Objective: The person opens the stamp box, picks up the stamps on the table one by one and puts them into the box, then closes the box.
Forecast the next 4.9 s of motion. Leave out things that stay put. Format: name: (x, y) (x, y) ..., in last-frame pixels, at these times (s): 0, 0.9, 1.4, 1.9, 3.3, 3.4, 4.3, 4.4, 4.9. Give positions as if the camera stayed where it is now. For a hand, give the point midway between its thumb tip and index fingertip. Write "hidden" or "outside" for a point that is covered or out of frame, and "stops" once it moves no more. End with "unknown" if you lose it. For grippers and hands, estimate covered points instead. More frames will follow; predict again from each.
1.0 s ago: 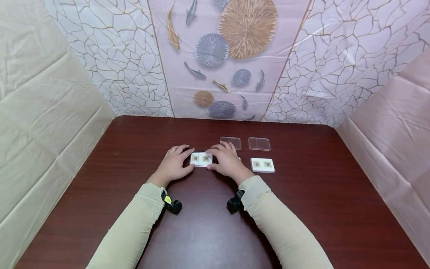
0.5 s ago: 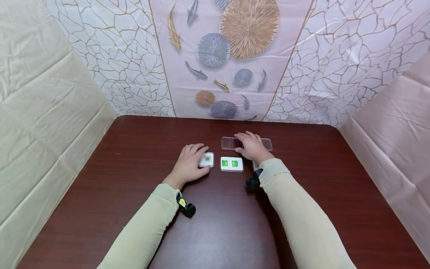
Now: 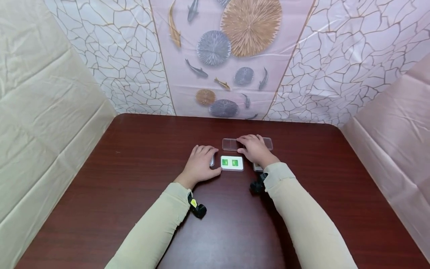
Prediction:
clear plastic lid: (232, 144) (232, 159) (232, 163) (232, 163) (235, 160) (239, 161) stops
clear plastic lid: (264, 143) (264, 143) (264, 143) (264, 143) (264, 143) (264, 143) (262, 144) (263, 145) (265, 158)
left hand: (224, 159) (224, 159) (226, 161) (227, 162) (227, 158) (227, 158) (247, 162) (249, 163) (252, 164)
right hand: (241, 144) (241, 158) (240, 163) (240, 164) (243, 157) (248, 152) (270, 145) (271, 147) (274, 161)

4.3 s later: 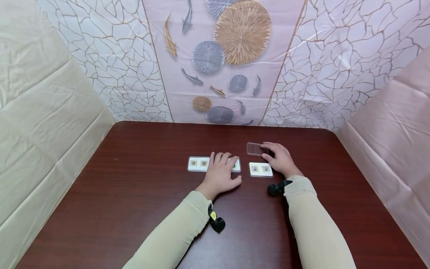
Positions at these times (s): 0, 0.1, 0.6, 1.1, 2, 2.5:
clear plastic lid: (257, 149) (258, 150) (261, 163) (262, 169) stops
left hand: (242, 167) (245, 167) (248, 168) (255, 172) stops
right hand: (266, 150) (267, 151) (270, 165) (271, 171) stops

